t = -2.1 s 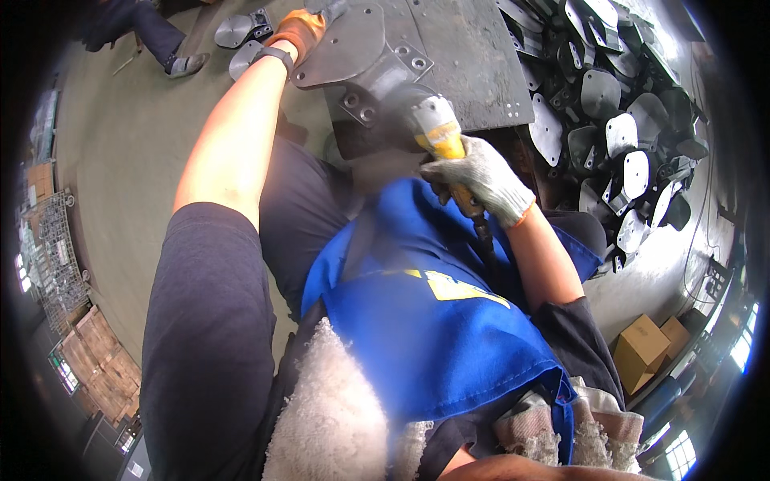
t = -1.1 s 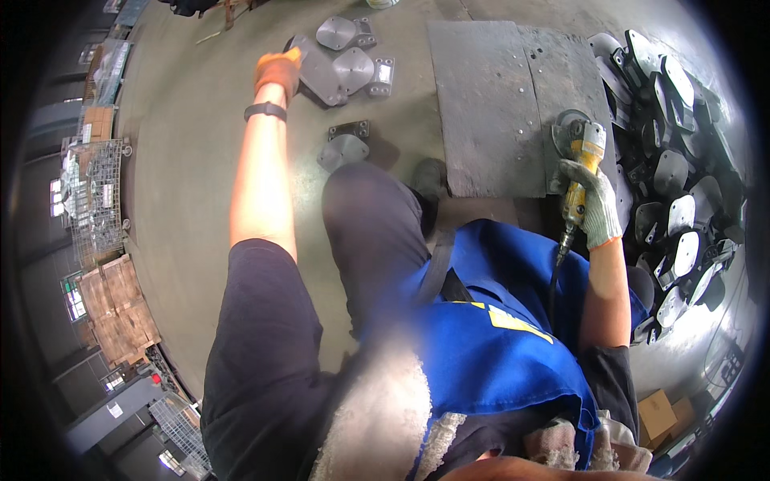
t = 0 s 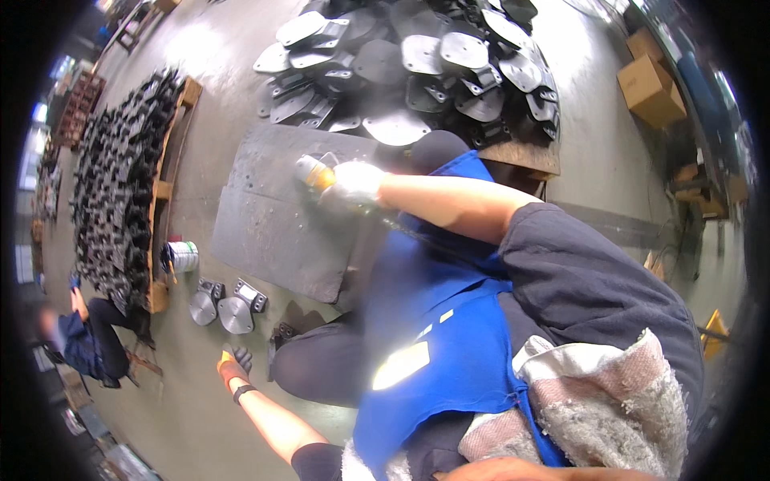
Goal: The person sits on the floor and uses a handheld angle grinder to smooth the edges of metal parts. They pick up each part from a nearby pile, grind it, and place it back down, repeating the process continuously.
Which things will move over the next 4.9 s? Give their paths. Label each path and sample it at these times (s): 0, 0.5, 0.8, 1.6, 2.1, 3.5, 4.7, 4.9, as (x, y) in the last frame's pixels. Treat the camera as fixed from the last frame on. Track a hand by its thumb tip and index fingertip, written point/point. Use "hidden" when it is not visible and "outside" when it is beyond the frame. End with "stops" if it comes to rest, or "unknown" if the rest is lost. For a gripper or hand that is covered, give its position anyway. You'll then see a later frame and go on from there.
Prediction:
yellow angle grinder: (320, 177) (334, 186) (334, 186) (334, 186) (334, 186) (334, 186) (334, 175) (328, 184)
metal plate with bracket: (469, 57) (469, 57) (469, 57) (467, 69) (488, 92) (277, 235) stops
left hand: (224, 343)/(235, 346) (266, 213)/(267, 219) (299, 180)/(293, 192) (275, 173)/(284, 196) (254, 174)/(268, 196) (235, 229)/(233, 241) (225, 234)/(230, 248) (225, 232)/(229, 246)
right hand: (324, 205)/(339, 199) (394, 128)/(395, 107) (497, 110)/(508, 109) (442, 49)/(456, 47) (480, 88)/(486, 76) (253, 234)/(240, 217) (323, 195)/(328, 196) (319, 207)/(324, 204)

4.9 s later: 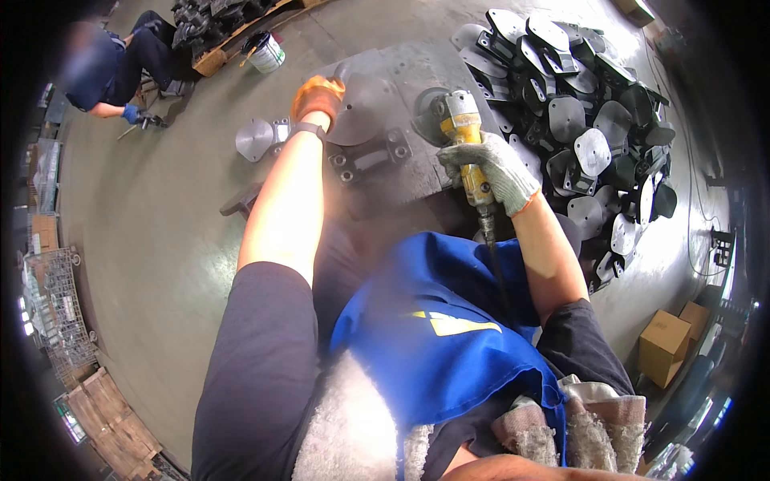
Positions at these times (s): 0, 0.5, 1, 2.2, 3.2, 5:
yellow angle grinder: (467, 144) (426, 128) (431, 134) (448, 120) (487, 157) (472, 198)
left hand: (335, 75)/(322, 88) (340, 75)/(327, 88) (344, 77)/(334, 89) (341, 75)/(326, 100) (333, 86)/(325, 111) (329, 87)/(317, 105)
right hand: (447, 151)/(448, 153) (404, 135)/(410, 143) (406, 139)/(415, 148) (428, 106)/(436, 132) (472, 139)/(466, 151) (459, 201)/(458, 211)

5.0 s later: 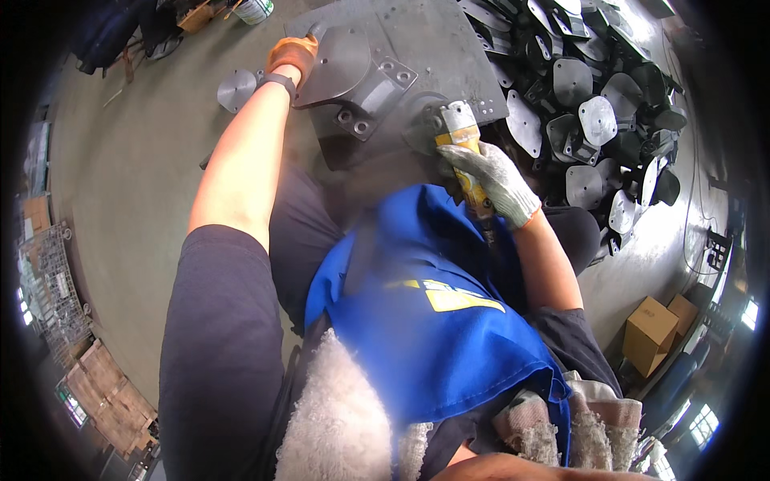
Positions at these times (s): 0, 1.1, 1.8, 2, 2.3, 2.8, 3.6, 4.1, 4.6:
yellow angle grinder: (463, 150) (443, 133) (434, 144) (420, 141) (417, 151) (425, 141) (424, 137) (425, 139) (434, 140)
right hand: (447, 153)/(447, 164) (427, 133)/(426, 141) (416, 148)/(421, 162) (400, 155)/(410, 167) (396, 167)/(410, 176) (405, 153)/(414, 166) (407, 148)/(415, 163) (406, 151)/(419, 167) (418, 146)/(424, 163)

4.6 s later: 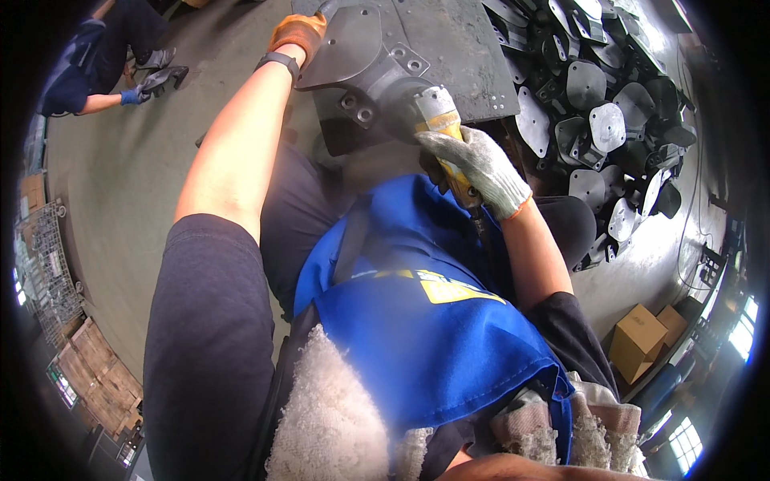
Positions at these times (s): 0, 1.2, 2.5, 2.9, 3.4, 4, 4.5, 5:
yellow angle grinder: (443, 132) (445, 122) (427, 144) (444, 122) (437, 119) (511, 111) (474, 95) (476, 88)
metal plate with bracket: (356, 58) (356, 59) (354, 61) (353, 61) (352, 59) (352, 54) (231, 62) hidden
left hand: (322, 10)/(301, 27) (320, 10)/(302, 27) (313, 11)/(300, 30) (312, 12)/(298, 32) (325, 11)/(305, 30) (299, 30)/(299, 27) (218, 38)/(213, 54) (266, 54)/(276, 54)
right hand: (426, 138)/(430, 155) (431, 125)/(427, 138) (405, 162)/(418, 171) (430, 130)/(431, 145) (428, 129)/(424, 141) (499, 93)/(485, 91) (463, 85)/(457, 90) (456, 85)/(455, 93)

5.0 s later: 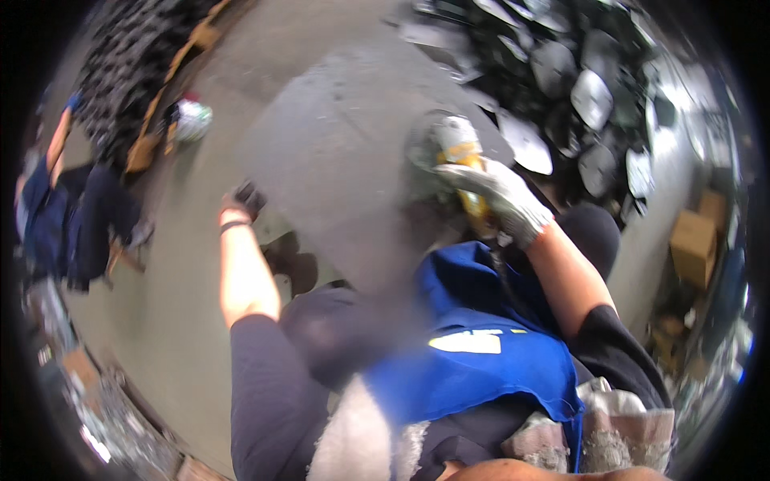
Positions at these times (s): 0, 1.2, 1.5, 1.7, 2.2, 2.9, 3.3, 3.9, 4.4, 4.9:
yellow angle grinder: (462, 162) (471, 182) stops
metal plate with bracket: hidden (598, 176) (598, 176) (598, 176) (588, 176) (590, 187) (589, 186) (605, 214) (564, 249) (349, 224)
left hand: (233, 193)/(243, 187) (267, 159)/(278, 141) (334, 151)/(340, 143) (335, 153)/(333, 149) (351, 153)/(339, 152) (354, 152)/(342, 151) (363, 158)/(354, 156) (374, 71)/(384, 68) (209, 145)/(235, 122) (301, 135)/(292, 121)
right hand: (444, 178)/(444, 178) (602, 202)/(606, 195) (570, 220)/(593, 203) (573, 182)/(601, 154) (567, 156)/(587, 134) (575, 173)/(586, 139) (583, 170)/(588, 148) (602, 208)/(606, 187) (596, 201)/(606, 122) (345, 199)/(323, 162)

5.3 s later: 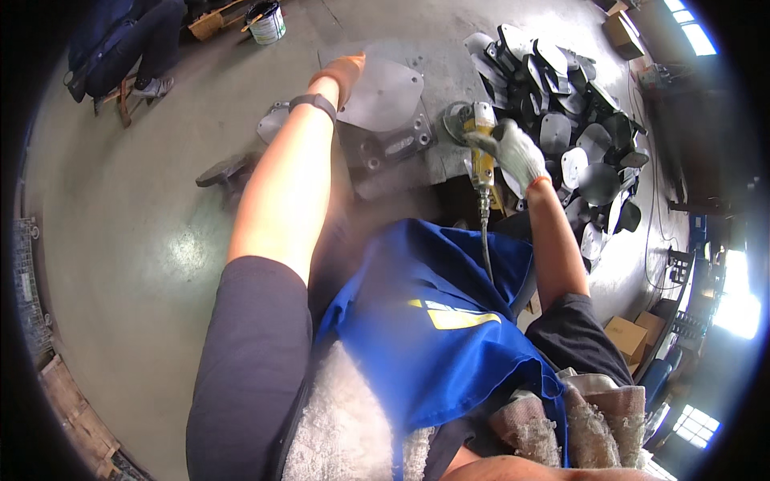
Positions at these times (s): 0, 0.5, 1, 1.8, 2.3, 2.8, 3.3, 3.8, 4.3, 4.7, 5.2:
yellow angle grinder: (482, 144) (482, 142) (479, 174) (429, 173) (431, 172) (433, 159) (437, 186) (425, 177) (443, 200) (470, 197) (457, 172)
metal plate with bracket: (385, 106) (376, 109) (361, 116) (372, 124) (373, 123) (372, 124) (371, 127) (367, 125) (366, 123) (361, 123) (341, 124)
left hand: (360, 63)/(357, 67) (334, 77)/(327, 87) (333, 72)/(329, 68) (348, 67)/(327, 80) (352, 66)/(331, 80) (352, 65)/(332, 79) (348, 66)/(324, 83) (341, 67)/(321, 82) (346, 71)/(323, 84) (341, 73)/(320, 81) (320, 80)/(301, 82)
right hand: (468, 133)/(493, 131) (461, 142)/(460, 142) (466, 197)/(456, 186) (410, 202)/(414, 197) (411, 196)/(414, 196) (416, 185)/(418, 188) (418, 217)/(423, 213) (405, 203)/(411, 197) (427, 230)/(427, 218) (450, 219)/(448, 209) (438, 179)/(437, 189)

